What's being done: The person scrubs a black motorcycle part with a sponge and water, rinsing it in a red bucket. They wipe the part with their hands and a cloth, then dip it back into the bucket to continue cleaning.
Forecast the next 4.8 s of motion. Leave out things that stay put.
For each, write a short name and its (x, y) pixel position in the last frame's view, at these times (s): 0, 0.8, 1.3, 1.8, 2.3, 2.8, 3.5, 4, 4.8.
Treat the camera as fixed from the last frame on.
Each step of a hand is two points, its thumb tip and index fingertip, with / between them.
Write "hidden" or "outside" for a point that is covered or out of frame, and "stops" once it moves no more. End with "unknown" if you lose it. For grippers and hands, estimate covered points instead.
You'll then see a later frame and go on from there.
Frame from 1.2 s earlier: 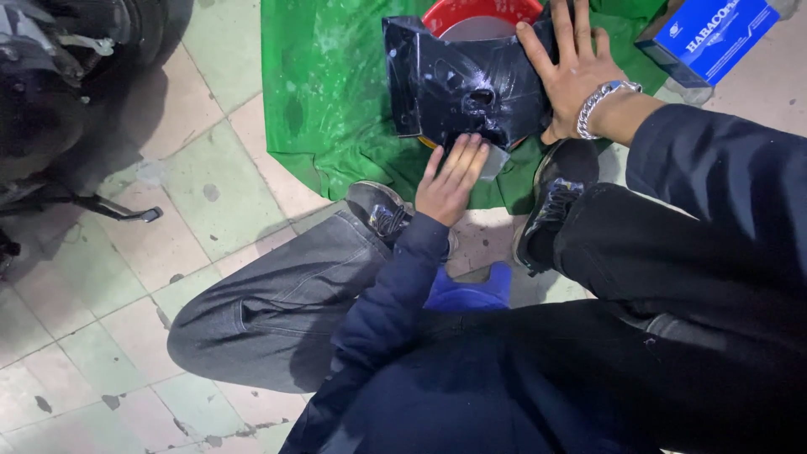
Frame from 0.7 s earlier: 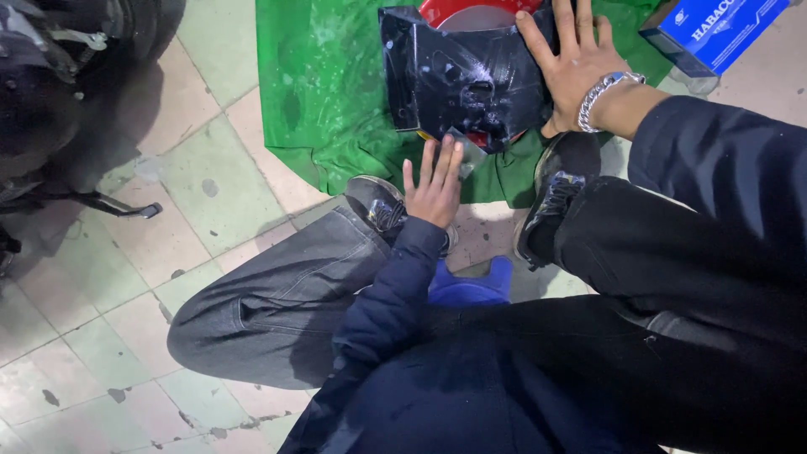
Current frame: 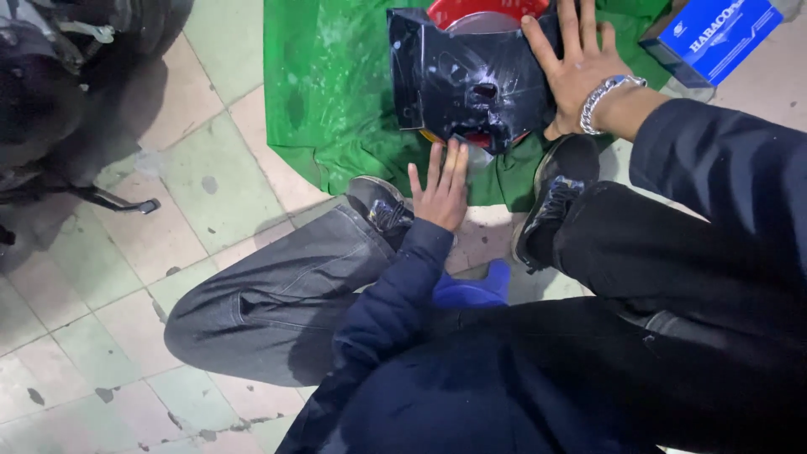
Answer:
thin gray scrubbing pad: (470, 155) (450, 124) (445, 105) (448, 51) (419, 32) (417, 31) (406, 41) (402, 23) (409, 97)
left hand: (457, 176)/(464, 145) (440, 151)/(453, 122) (477, 135)/(449, 91) (482, 89)/(454, 45) (448, 53)/(416, 15) (454, 52)/(426, 13) (432, 59)/(400, 26) (430, 34)/(398, 4) (443, 115)/(404, 83)

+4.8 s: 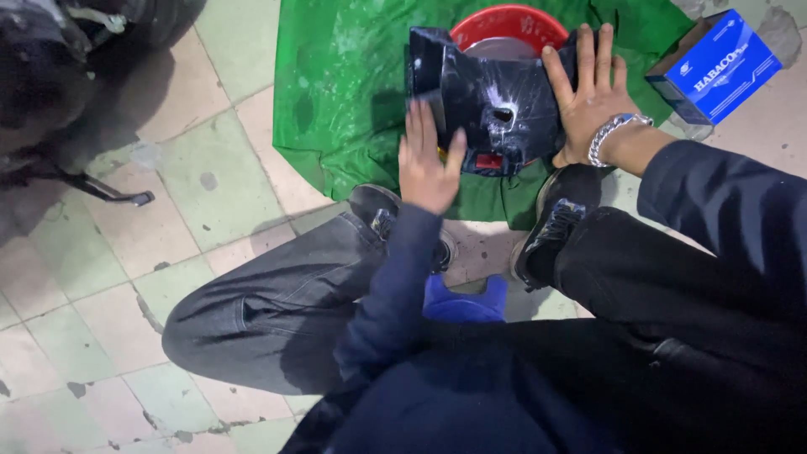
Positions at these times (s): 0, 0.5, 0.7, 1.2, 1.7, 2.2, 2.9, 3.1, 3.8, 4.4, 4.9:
black plastic motorcycle panel: (494, 101) (495, 102) (495, 105) (493, 106) (499, 104) (496, 103) (500, 97) (504, 87) (509, 81) (551, 100) (566, 153)
thin gray scrubbing pad: (427, 113) (424, 94) (429, 124) (444, 105) (473, 70) (484, 125) (481, 119) (484, 118) (461, 103) (426, 41) (495, 55)
left hand: (461, 134)/(423, 99) (460, 122)/(416, 94) (468, 145)/(420, 114) (497, 144)/(448, 103) (517, 119)/(486, 66) (487, 157)/(477, 117) (475, 129)/(484, 114) (472, 130)/(484, 114) (464, 109)/(464, 86) (431, 47)/(424, 48) (477, 54)/(483, 55)
right hand: (555, 167)/(547, 47) (555, 166)/(547, 46) (555, 168)/(547, 47) (554, 167)/(546, 47) (554, 166)/(548, 45) (556, 168)/(544, 49) (497, 183)/(519, 162) (496, 158)/(512, 157) (504, 115)/(497, 112) (645, 112)/(629, 124) (625, 144)/(652, 192)

